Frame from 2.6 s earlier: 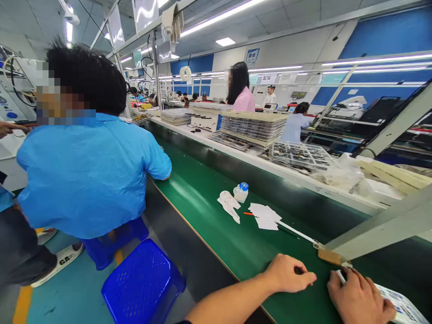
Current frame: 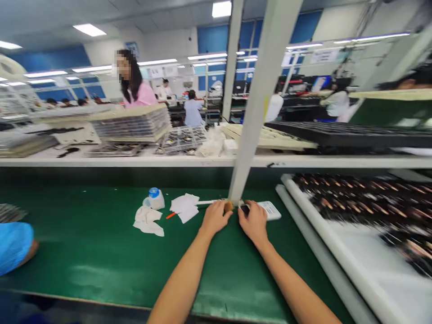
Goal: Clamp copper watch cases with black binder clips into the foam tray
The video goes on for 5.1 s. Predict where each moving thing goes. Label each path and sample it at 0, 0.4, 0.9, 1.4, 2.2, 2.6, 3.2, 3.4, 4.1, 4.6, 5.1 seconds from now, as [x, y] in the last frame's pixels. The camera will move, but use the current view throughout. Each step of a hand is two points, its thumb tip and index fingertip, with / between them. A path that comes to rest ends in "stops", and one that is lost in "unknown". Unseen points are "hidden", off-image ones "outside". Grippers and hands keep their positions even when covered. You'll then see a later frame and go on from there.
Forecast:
black tweezers: hidden hidden hidden hidden hidden hidden [228, 220] [227, 220] hidden hidden [210, 252]
left hand: [231, 212]/[229, 205] [232, 208]/[231, 200] [234, 210]/[232, 202] [229, 216]/[227, 205] [215, 211]/[216, 211] [209, 209]/[208, 210] [218, 220]/[216, 220] [223, 222]/[220, 220] [218, 228]/[219, 221] [216, 229]/[220, 230] [207, 211]/[210, 211]
right hand: [241, 209]/[245, 202] [251, 211]/[248, 202] [251, 211]/[248, 202] [249, 211]/[247, 206] [242, 216]/[241, 215] [241, 215]/[241, 215] [231, 219]/[230, 221] [230, 219]/[230, 220] [231, 219]/[231, 220] [233, 219]/[231, 219] [210, 266]/[209, 249]

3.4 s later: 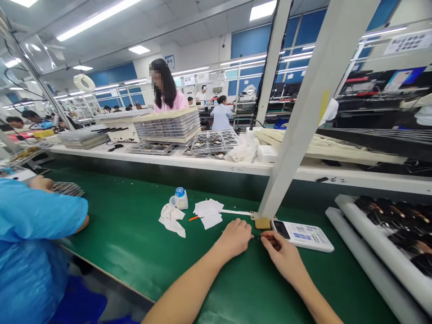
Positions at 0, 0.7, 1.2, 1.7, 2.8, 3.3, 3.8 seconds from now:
black tweezers: [257, 237] hidden hidden [235, 268] [292, 225] [235, 194] [237, 184]
left hand: [252, 237]/[248, 235] [245, 243]/[246, 236] [243, 244]/[248, 246] [234, 221]/[237, 221] [236, 224]/[238, 227] stops
right hand: [263, 237]/[261, 237] [263, 237]/[262, 238] [266, 237]/[263, 236] [235, 286]/[233, 265] [282, 219]/[278, 219] [234, 197]/[232, 193] [234, 187]/[232, 186]

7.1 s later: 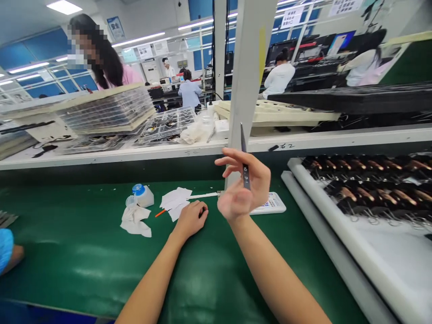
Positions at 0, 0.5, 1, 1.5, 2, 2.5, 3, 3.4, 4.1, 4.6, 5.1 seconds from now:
black tweezers: [244, 160] [239, 151] [240, 145] [237, 147] [238, 145] [237, 145] [243, 141] [236, 147] [229, 144] [230, 142] [240, 122]
right hand: [237, 188]/[230, 153] [227, 170]/[229, 147] [228, 168]/[230, 145] [224, 168]/[223, 146] [228, 168]/[225, 145] [229, 168]/[226, 144] [239, 167]/[234, 126] [223, 174]/[233, 122] [210, 173]/[231, 126] [210, 171]/[232, 126] [219, 153]/[231, 123]

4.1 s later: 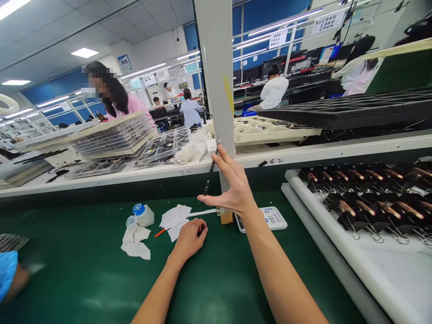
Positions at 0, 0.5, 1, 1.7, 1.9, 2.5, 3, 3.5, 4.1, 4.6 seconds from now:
black tweezers: [212, 168] [212, 167] [217, 151] [224, 150] [224, 151] [231, 147] [238, 147] [242, 142] [236, 141] [249, 133]
right hand: [198, 195]/[211, 153] [197, 193]/[212, 153] [202, 178]/[208, 152] [208, 179]/[218, 150] [207, 179]/[220, 151] [217, 181]/[224, 148] [225, 179]/[228, 145] [229, 174]/[230, 140] [222, 173]/[226, 139] [237, 162]/[242, 135]

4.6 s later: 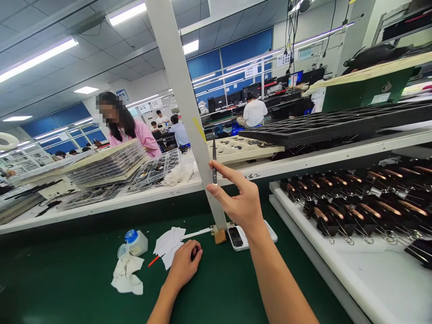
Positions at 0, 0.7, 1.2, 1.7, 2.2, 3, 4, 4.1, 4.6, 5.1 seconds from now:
black tweezers: [214, 160] [202, 168] [199, 166] [200, 170] [198, 166] [198, 165] stops
right hand: [208, 184]/[209, 162] [194, 194]/[196, 174] [194, 193]/[194, 173] [191, 195]/[193, 176] [192, 193]/[193, 173] [194, 189]/[193, 171] [198, 188]/[193, 173] [197, 189]/[191, 175] [198, 188]/[196, 169] [198, 186]/[196, 167]

